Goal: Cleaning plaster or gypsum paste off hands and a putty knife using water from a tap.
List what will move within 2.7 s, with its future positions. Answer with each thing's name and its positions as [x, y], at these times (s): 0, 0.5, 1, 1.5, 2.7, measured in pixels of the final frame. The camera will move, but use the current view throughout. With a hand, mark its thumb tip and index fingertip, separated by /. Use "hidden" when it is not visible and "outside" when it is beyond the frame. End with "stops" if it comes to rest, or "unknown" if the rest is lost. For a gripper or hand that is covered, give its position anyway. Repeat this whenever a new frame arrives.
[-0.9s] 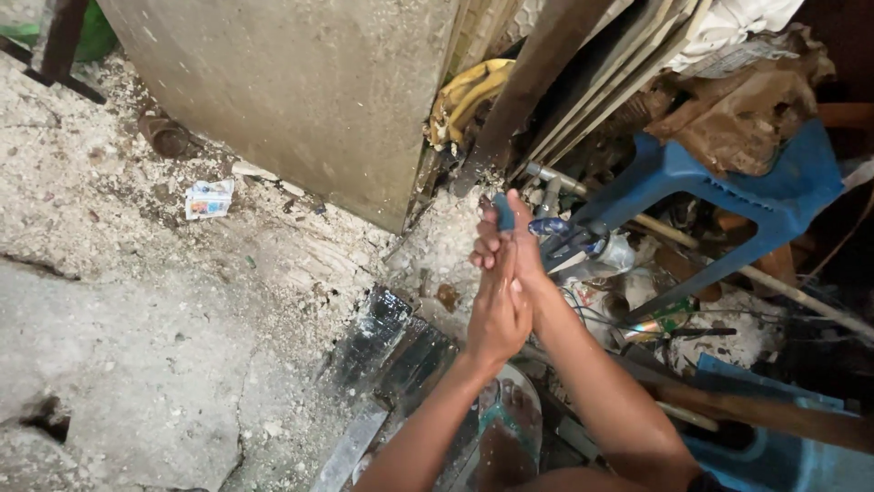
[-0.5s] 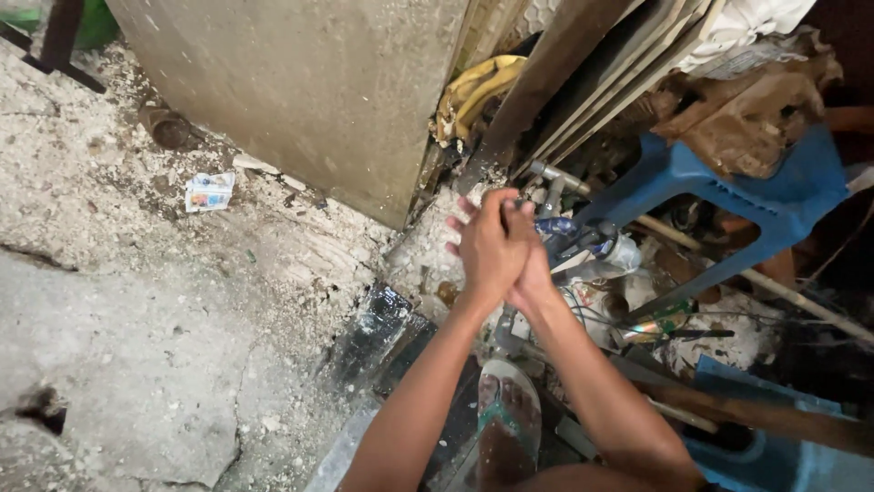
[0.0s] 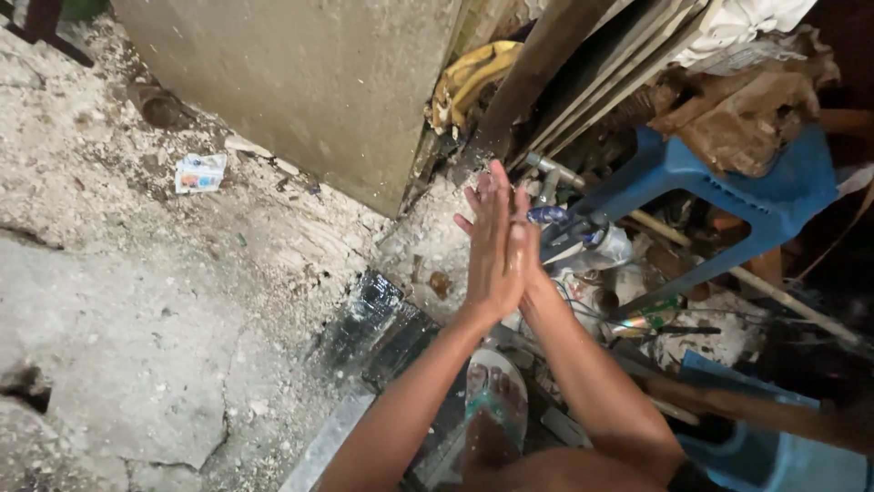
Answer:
small blue plastic putty knife: [484, 186] [464, 178] [486, 190] [493, 234] [507, 239]
left hand: [520, 229]/[506, 190] [507, 206]/[495, 167] [559, 266]/[472, 239] [473, 173]/[466, 172] [477, 237]/[481, 201]
right hand: [520, 184]/[497, 161] [494, 186]/[490, 192] [492, 164]/[484, 164] [479, 222]/[490, 193] [521, 217]/[517, 217]

